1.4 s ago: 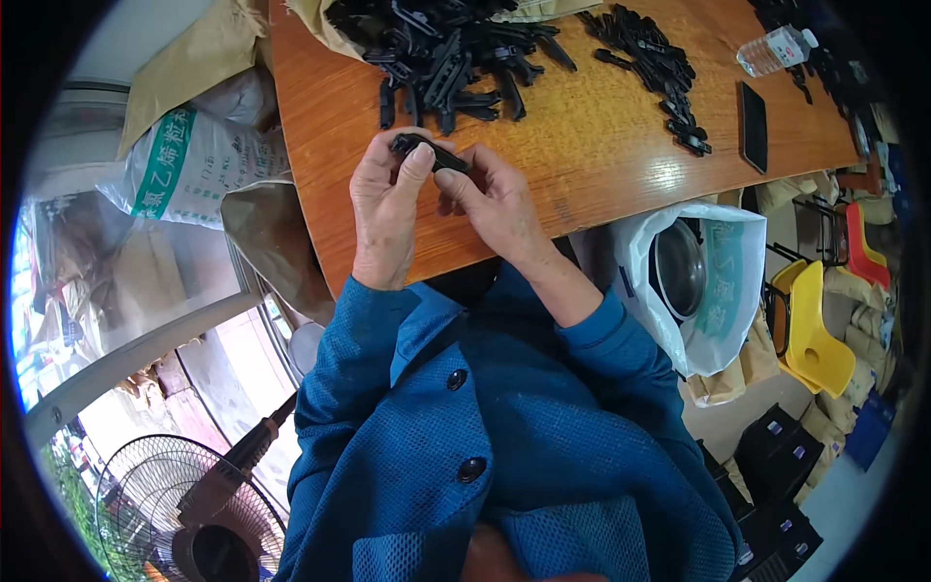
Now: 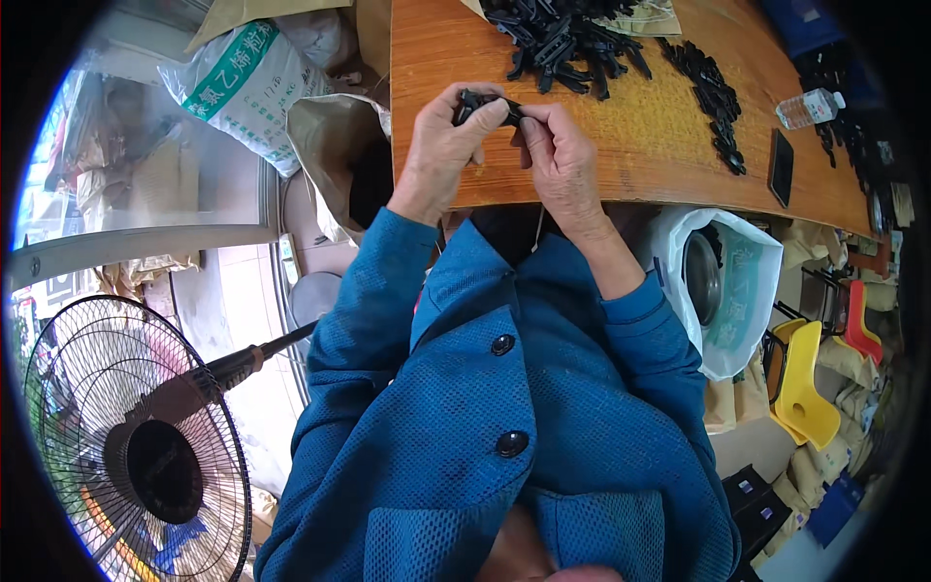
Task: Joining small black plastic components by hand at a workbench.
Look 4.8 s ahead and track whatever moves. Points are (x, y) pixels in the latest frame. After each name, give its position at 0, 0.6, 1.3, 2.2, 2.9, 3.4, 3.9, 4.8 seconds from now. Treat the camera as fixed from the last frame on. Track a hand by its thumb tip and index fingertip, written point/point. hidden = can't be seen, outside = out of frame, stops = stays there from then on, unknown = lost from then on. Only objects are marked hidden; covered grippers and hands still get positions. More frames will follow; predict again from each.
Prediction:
black plastic clip: (487, 108) (513, 82) (442, 69) (462, 86) stops
black plastic clip: hidden hidden hidden (547, 78) (539, 101) (541, 97) (503, 84) hidden
small black plastic insert: hidden hidden hidden (670, 82) (556, 112) hidden hidden hidden
left hand: (507, 106)/(499, 96) (519, 82)/(511, 68) (455, 77)/(445, 66) (534, 67)/(534, 70) (537, 93)/(533, 93) (543, 92)/(547, 84) (514, 88)/(517, 76) (570, 57)/(589, 53)
right hand: (526, 121)/(520, 113) (520, 109)/(527, 99) (698, 82)/(709, 75) (683, 73)/(681, 63) (563, 124)/(566, 117) (544, 115)/(543, 119) (708, 136)/(720, 127) (712, 104)/(720, 101)

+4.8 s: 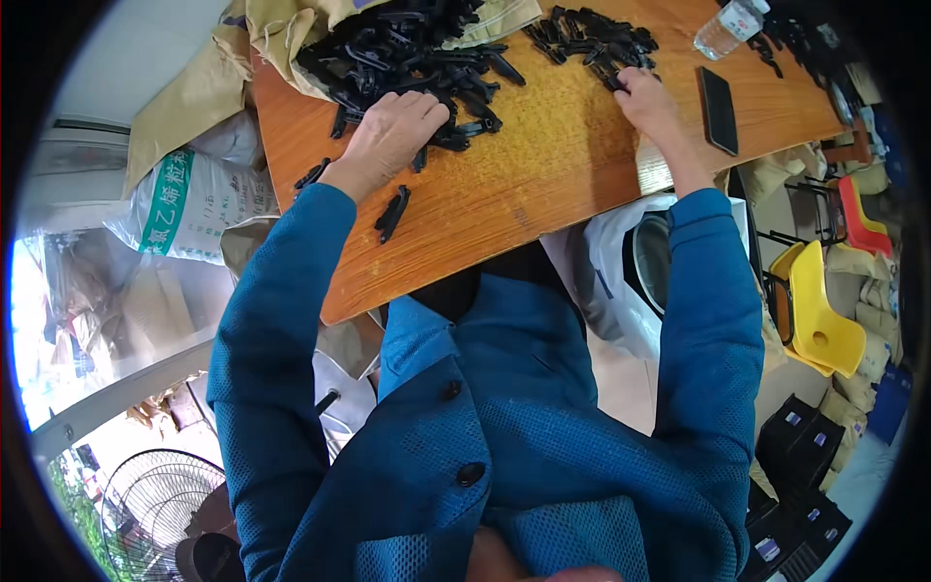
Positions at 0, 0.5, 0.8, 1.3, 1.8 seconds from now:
black plastic clip: hidden (424, 166) (407, 197) (395, 245) (400, 256)
small black plastic insert: (617, 83) (484, 131) (425, 217) (425, 234) (418, 269)
left hand: (419, 129)/(436, 115) (428, 177)/(423, 167) (421, 215)/(415, 192) (386, 249)/(391, 250) (393, 243)/(415, 244)
right hand: (615, 88)/(625, 79) (496, 142)/(497, 119) (424, 220)/(411, 209) (431, 252)/(425, 228) (447, 271)/(419, 272)

